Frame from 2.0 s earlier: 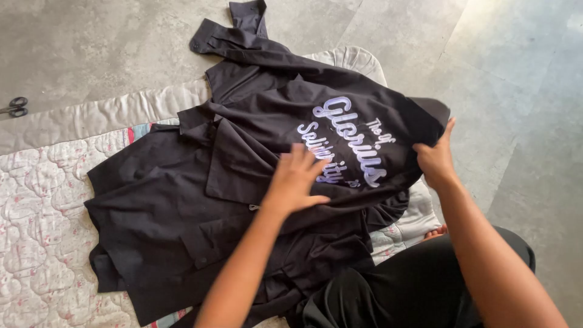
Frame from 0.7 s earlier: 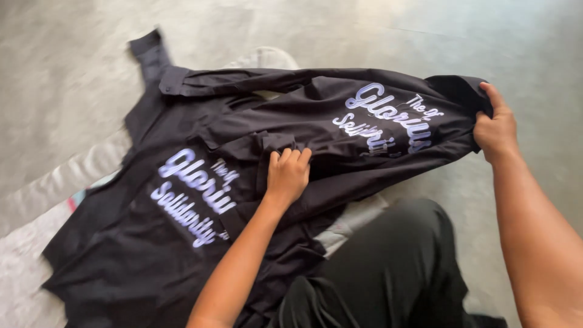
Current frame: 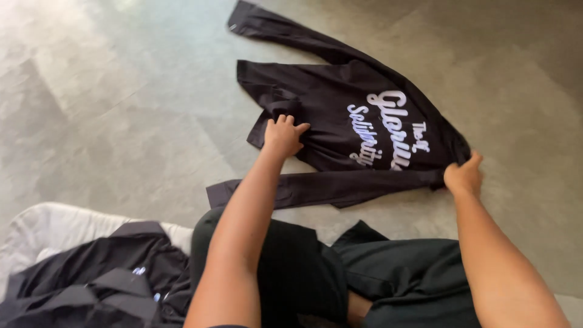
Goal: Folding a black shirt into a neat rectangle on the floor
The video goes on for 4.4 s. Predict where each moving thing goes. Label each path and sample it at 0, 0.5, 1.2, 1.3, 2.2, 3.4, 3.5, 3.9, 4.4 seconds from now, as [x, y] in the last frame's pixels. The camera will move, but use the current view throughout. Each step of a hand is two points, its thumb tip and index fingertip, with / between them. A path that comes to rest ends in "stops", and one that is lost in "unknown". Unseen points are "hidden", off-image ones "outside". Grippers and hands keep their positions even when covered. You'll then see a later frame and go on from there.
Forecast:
black long-sleeved shirt with white lettering: [348, 123] [353, 130] [349, 132] [348, 131] [342, 115] [353, 103] [353, 102] [352, 106] [352, 115]
left hand: [304, 145]/[307, 123] [302, 158]/[300, 137] [250, 156]/[244, 154] [253, 162]/[243, 154] [232, 163]/[232, 165] [271, 144]/[269, 107] [271, 138]/[268, 104] [278, 157]/[272, 123] [293, 183]/[281, 174]
right hand: [460, 168]/[472, 153] [447, 193]/[460, 201] [418, 159]/[426, 143] [409, 155]/[414, 140] [321, 72]/[325, 58] [396, 121]/[408, 100] [394, 118]/[409, 96] [377, 163]/[381, 138] [362, 201]/[353, 185]

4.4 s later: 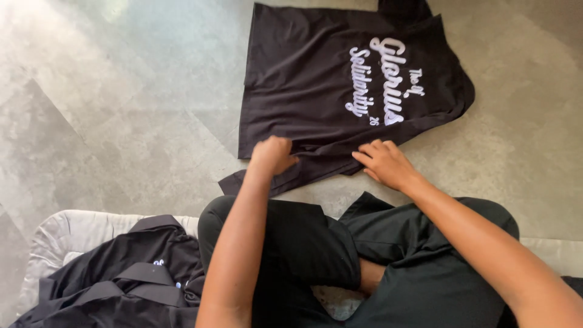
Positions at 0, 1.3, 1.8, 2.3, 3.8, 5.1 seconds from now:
left hand: [297, 161]/[285, 154] [299, 198]/[292, 185] [296, 158]/[295, 162] [291, 172]/[285, 155] [247, 128]/[241, 128] [243, 141]/[240, 137]
right hand: [367, 170]/[356, 155] [390, 178]/[395, 178] [388, 156]/[394, 155] [389, 153]/[392, 151] [397, 110]/[404, 121] [375, 162]/[380, 137]

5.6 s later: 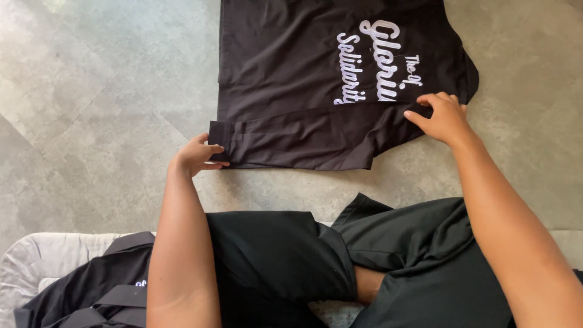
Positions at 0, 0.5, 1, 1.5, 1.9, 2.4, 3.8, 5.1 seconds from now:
left hand: [223, 148]/[220, 142] [224, 145]/[229, 139] [224, 145]/[226, 140] [230, 139]/[219, 152] [257, 153]/[242, 133] [279, 184]/[268, 149] [264, 172]/[270, 165] [289, 172]/[268, 135]
right hand: [407, 114]/[420, 103] [422, 109]/[424, 107] [432, 77]/[437, 80] [391, 99]/[395, 101] [392, 139]/[402, 136] [341, 187]/[337, 156] [360, 178]/[362, 172] [377, 135]/[386, 113]

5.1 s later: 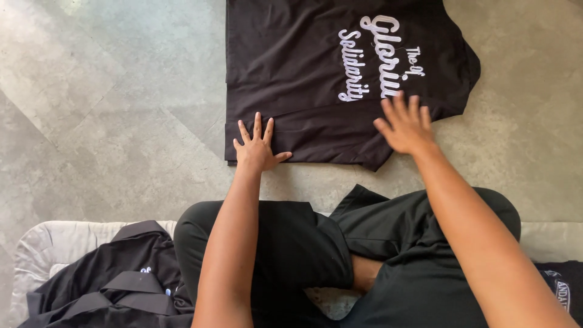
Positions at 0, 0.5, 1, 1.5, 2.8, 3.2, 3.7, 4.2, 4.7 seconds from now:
left hand: [290, 157]/[270, 122] [271, 162]/[263, 138] [255, 159]/[258, 147] [254, 146]/[257, 144] [254, 121]/[250, 124] [249, 137]/[243, 132] [237, 108]/[231, 118] [238, 109]/[232, 119] [234, 110]/[232, 111]
right hand: [377, 121]/[385, 101] [377, 140]/[374, 122] [393, 152]/[385, 135] [393, 136]/[389, 137] [382, 118]/[386, 123] [387, 106]/[381, 99] [386, 103]/[384, 89] [384, 104]/[386, 95] [381, 91]/[386, 81]

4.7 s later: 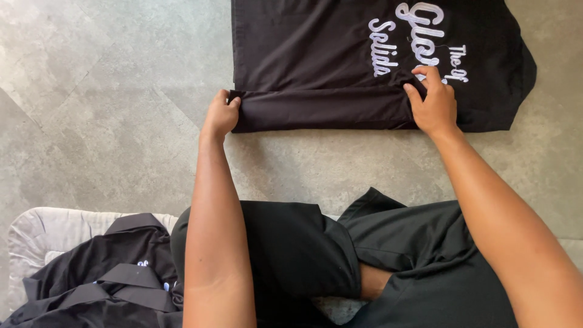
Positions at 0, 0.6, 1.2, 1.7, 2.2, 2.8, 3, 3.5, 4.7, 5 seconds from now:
black long-sleeved shirt with white lettering: [372, 53] [373, 53] [372, 52] [371, 51] [367, 50] [368, 51] [368, 50] [370, 50] [371, 59] [366, 74]
left hand: [236, 97]/[234, 97] [237, 97]/[232, 100] [237, 101]/[229, 98] [285, 99]/[279, 81] [255, 95]/[254, 89] [258, 94]/[253, 91] [258, 94]/[254, 91] [352, 120]/[350, 93] [324, 162]/[320, 131] [322, 175]/[317, 143]
right hand: [408, 86]/[415, 74] [398, 102]/[405, 61] [402, 86]/[418, 65] [370, 105]/[363, 90] [395, 84]/[398, 80] [382, 86]/[384, 72] [346, 122]/[347, 94] [367, 109]/[368, 83] [405, 156]/[414, 120] [401, 168]/[410, 135]

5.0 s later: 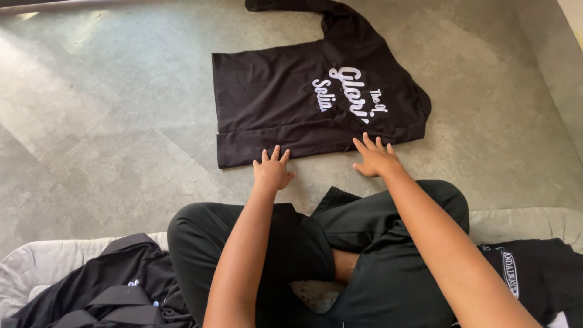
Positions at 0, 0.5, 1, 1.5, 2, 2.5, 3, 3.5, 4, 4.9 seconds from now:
black long-sleeved shirt with white lettering: [314, 98] [317, 117] [319, 121] [318, 121] [313, 109] [312, 104] [311, 104] [311, 104] [311, 106] [314, 109]
left hand: [293, 175]/[287, 152] [291, 196]/[284, 172] [273, 199]/[271, 182] [266, 186]/[254, 180] [230, 156]/[226, 146] [230, 150]/[229, 148] [229, 148]/[228, 147] [227, 147]/[225, 144] [298, 173]/[297, 152] [255, 172]/[242, 153]
right hand: [354, 166]/[356, 141] [357, 181]/[359, 158] [349, 182]/[350, 157] [345, 171]/[343, 156] [335, 142]/[332, 131] [332, 132]/[333, 129] [328, 129]/[331, 126] [303, 163]/[301, 140] [305, 167]/[301, 141] [338, 150]/[342, 129]

